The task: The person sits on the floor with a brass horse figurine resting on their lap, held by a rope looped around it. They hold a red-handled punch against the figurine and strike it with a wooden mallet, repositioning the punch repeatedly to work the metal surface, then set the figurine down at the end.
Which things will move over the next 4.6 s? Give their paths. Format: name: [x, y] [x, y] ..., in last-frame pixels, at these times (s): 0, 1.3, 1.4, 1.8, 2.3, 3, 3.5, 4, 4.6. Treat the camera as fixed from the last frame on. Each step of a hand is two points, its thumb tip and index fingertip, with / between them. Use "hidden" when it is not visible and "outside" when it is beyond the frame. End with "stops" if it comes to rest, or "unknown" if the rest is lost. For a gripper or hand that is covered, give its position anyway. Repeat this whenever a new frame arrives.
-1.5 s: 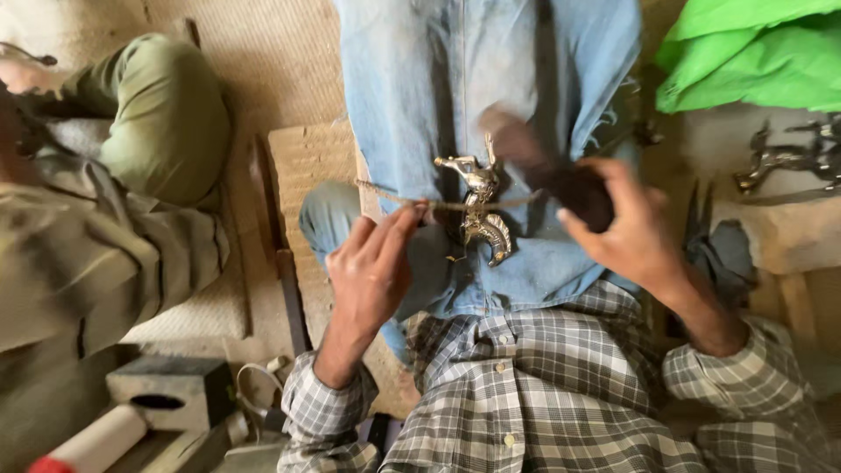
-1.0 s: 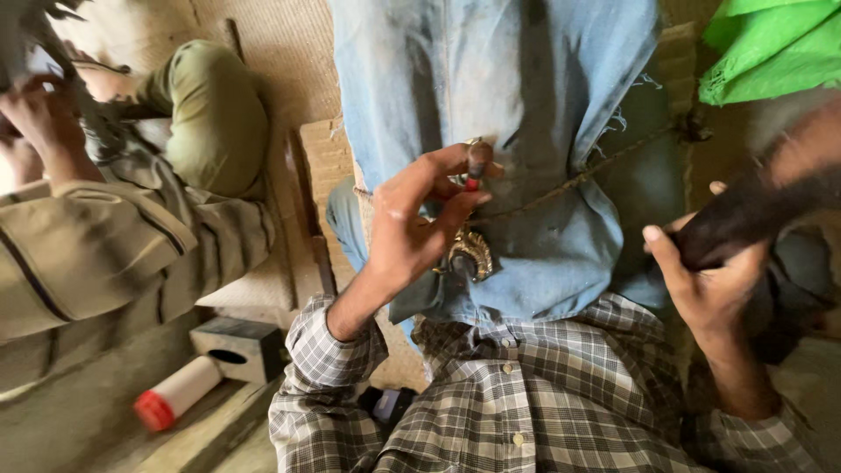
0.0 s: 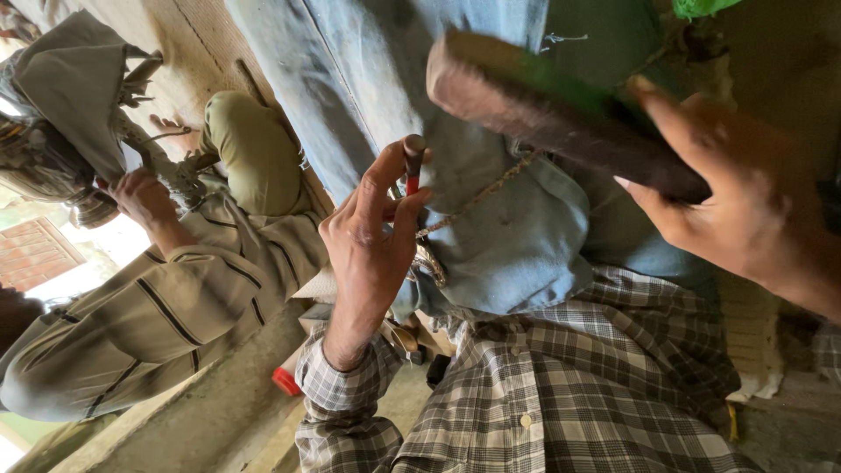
red-handled metal punch: [413, 171] [412, 183] [407, 187] [399, 193] [391, 198] [366, 200] [327, 203] [329, 204] [321, 212]
dark wooden mallet: [565, 118] [543, 138] [532, 145] [530, 140] [552, 117] [525, 113] [699, 21] outside [616, 89]
left hand: [422, 191]/[399, 142] [414, 194]/[397, 160] [411, 195]/[395, 160] [406, 200]/[385, 170] [393, 210]/[377, 172] [370, 217]/[346, 175] [345, 220]/[308, 182] [335, 213]/[308, 177] [336, 227]/[302, 182]
right hand: [626, 175]/[641, 90] [643, 164]/[590, 114] [641, 158]/[579, 118] [657, 153]/[564, 117] [659, 159]/[587, 72] [642, 143]/[554, 49] [759, 96]/[771, 18] outside [760, 189]/[725, 50]

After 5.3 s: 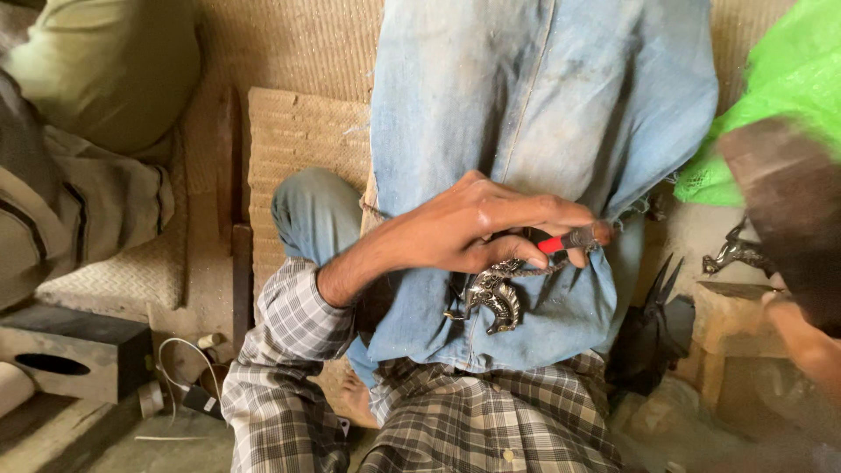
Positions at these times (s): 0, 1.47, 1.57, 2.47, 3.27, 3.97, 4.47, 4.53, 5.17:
brass horse figurine: [493, 284] [493, 284] [493, 284] [493, 284] [493, 284] [493, 284] [493, 284] [493, 284] [501, 264]
red-handled metal punch: [565, 242] [497, 237] [498, 235] [461, 247] [338, 282] [389, 307] [406, 292] [403, 285] [489, 249]
dark wooden mallet: [796, 217] [767, 236] outside [758, 255] [604, 356] [615, 350] stops
twisted rope: [532, 271] [532, 271] [532, 271] [532, 271] [496, 255] [526, 216] [532, 201] [528, 202] [437, 296]
left hand: [545, 263]/[590, 223] [481, 267]/[526, 216] [477, 264]/[520, 216] [448, 267]/[481, 233] [343, 295]/[345, 270] [401, 320]/[400, 304] [418, 306]/[406, 286] [417, 302]/[398, 282] [464, 248]/[496, 227]
right hand: [783, 321]/[780, 270] outside/[813, 239] outside/[817, 237] [758, 307]/[757, 298] [604, 366]/[605, 334] [629, 254]/[628, 249] [662, 171]/[673, 147] [673, 176]/[689, 161] [490, 356]/[515, 323]

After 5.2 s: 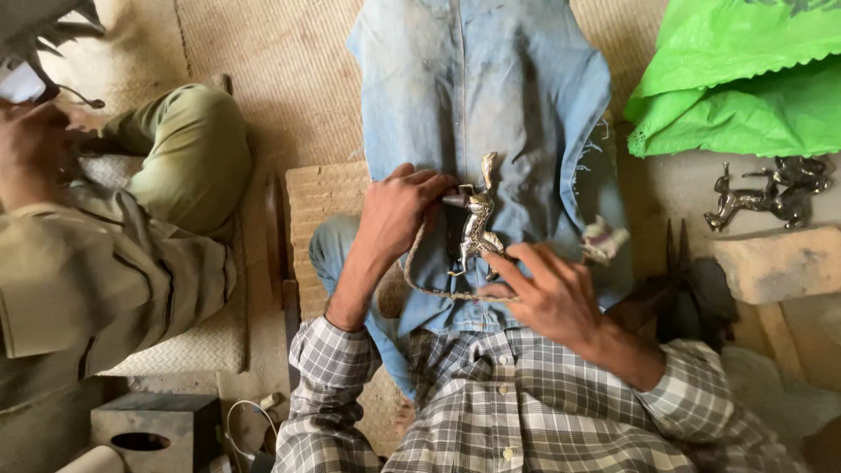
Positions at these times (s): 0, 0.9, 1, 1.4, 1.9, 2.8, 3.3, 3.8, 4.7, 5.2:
brass horse figurine: [478, 223] [471, 216] [472, 216] [495, 207] stops
red-handled metal punch: [453, 198] [425, 249] [423, 244] [405, 242] [410, 251] [421, 249] [423, 248] [432, 239] [503, 160] [529, 163]
dark wooden mallet: [637, 309] [637, 309] [637, 309] [637, 309] [637, 309] [637, 309] [637, 309] [660, 295] [711, 264] [708, 172]
twisted rope: [453, 294] [466, 291] [466, 288] [499, 230] [517, 217] [506, 206] [507, 241] [502, 233] [557, 147] [557, 147]
left hand: [436, 202]/[452, 179] [430, 254]/[432, 248] [430, 249]/[431, 245] [431, 256]/[412, 245] [442, 260]/[422, 241] [447, 259]/[439, 239] [449, 254]/[438, 239] [456, 254]/[440, 234] [517, 181]/[502, 136] [535, 183]/[533, 135]
right hand: [484, 290]/[494, 255] [499, 196]/[497, 171] [509, 201]/[508, 176] [606, 194]/[609, 186] [642, 85]/[619, 75] [594, 134]/[587, 120] [569, 243]/[569, 244] [580, 232]/[584, 202] [655, 274]/[660, 250] [693, 248]/[714, 186]

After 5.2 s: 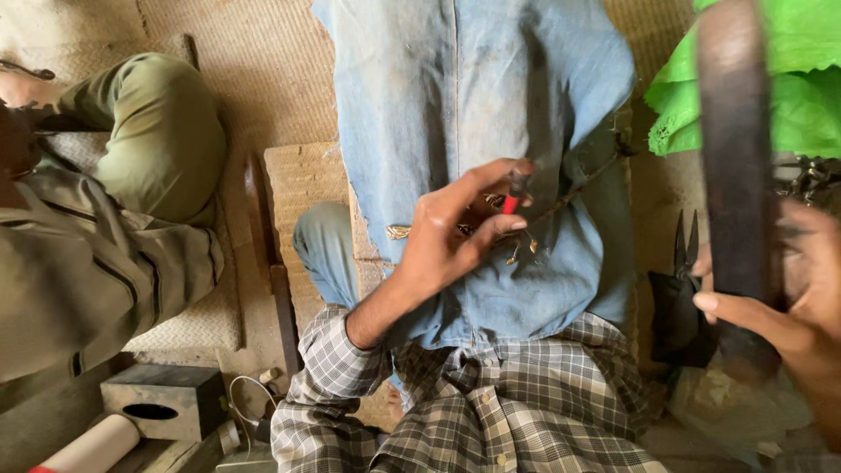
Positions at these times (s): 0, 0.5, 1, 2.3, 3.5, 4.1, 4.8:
red-handled metal punch: [513, 197] [518, 197] [520, 199] [507, 211] [489, 230] stops
dark wooden mallet: [737, 191] [785, 146] [686, 147] [688, 136] [676, 194] [704, 185] [657, 202]
left hand: [519, 219]/[519, 163] [516, 221]/[525, 162] [516, 223]/[520, 166] [504, 232]/[513, 179] [490, 249]/[491, 213] stops
right hand: [705, 292]/[742, 219] [720, 252]/[736, 237] [710, 219]/[700, 134] [730, 228]/[701, 132] [759, 263]/[711, 179] [752, 261]/[721, 168] [738, 253]/[702, 163]

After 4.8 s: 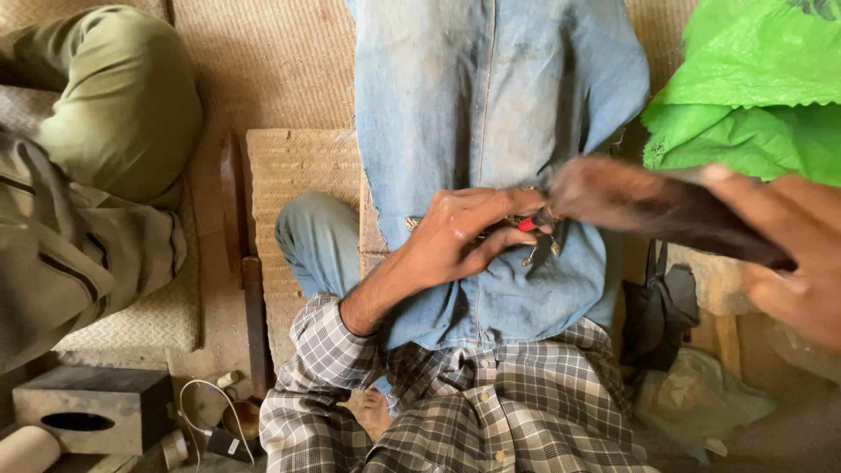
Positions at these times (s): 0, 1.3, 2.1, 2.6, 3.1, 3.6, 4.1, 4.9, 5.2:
red-handled metal punch: [535, 221] [524, 223] [516, 220] [512, 221] [512, 228] [518, 224] [516, 216] [501, 209] [495, 210]
dark wooden mallet: [670, 210] [664, 214] [675, 206] [716, 184] [673, 207] [646, 201] [613, 203] [631, 143] [605, 173]
left hand: [530, 238]/[544, 201] [520, 240]/[539, 199] [501, 237]/[527, 195] [496, 237]/[521, 204] [488, 237]/[521, 205] [482, 234]/[528, 202] [491, 229]/[521, 197] [482, 230]/[503, 187] [476, 231]/[494, 187]
right hand: [743, 259]/[730, 174] [733, 255]/[742, 166] [753, 262]/[749, 172] [752, 253]/[746, 165] [732, 260]/[731, 169] [691, 245]/[693, 174] [661, 231]/[677, 161] [670, 227]/[650, 131] [670, 221]/[646, 131]

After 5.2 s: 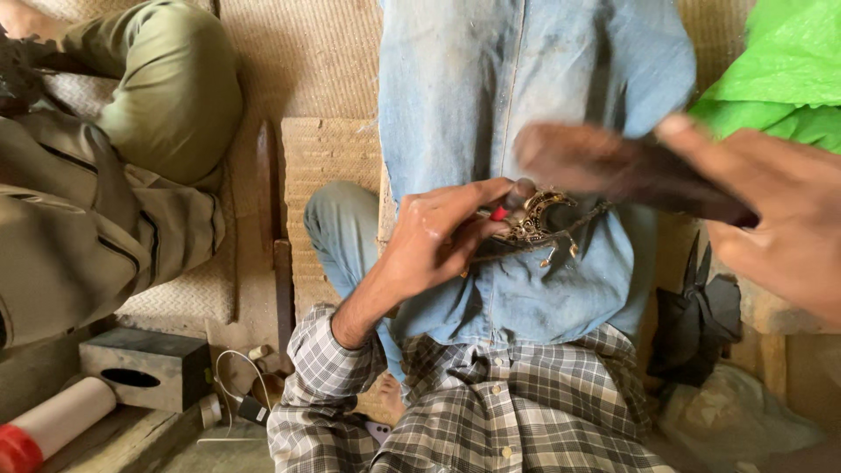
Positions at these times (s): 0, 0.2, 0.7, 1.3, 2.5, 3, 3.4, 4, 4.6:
brass horse figurine: [523, 231] [523, 231] [523, 231] [523, 231] [523, 231] [523, 231] [514, 198] [520, 237] [474, 283]
red-handled metal punch: [509, 204] [501, 200] [408, 197] hidden [354, 221] [417, 231] [448, 290] [453, 288] hidden
dark wooden mallet: [633, 171] [622, 171] [649, 167] [654, 335] hidden [828, 387] stops
twisted rope: [519, 251] [519, 251] [519, 251] [519, 251] [527, 209] [514, 273] [514, 319] [519, 326] [548, 268]
left hand: [489, 224]/[508, 181] [485, 224]/[504, 179] [426, 210]/[407, 174] [386, 195]/[379, 162] [369, 211]/[361, 190] [409, 247]/[419, 219] [458, 298]/[453, 286] [469, 284]/[466, 264] [458, 359]/[458, 259]
right hand: [700, 224]/[675, 127] [706, 223]/[668, 122] [708, 223]/[729, 128] [653, 233]/[686, 194] [632, 125]/[644, 112] [623, 293]/[618, 279] [578, 183]/[565, 190] [557, 266]/[548, 250] [480, 348]/[472, 335]

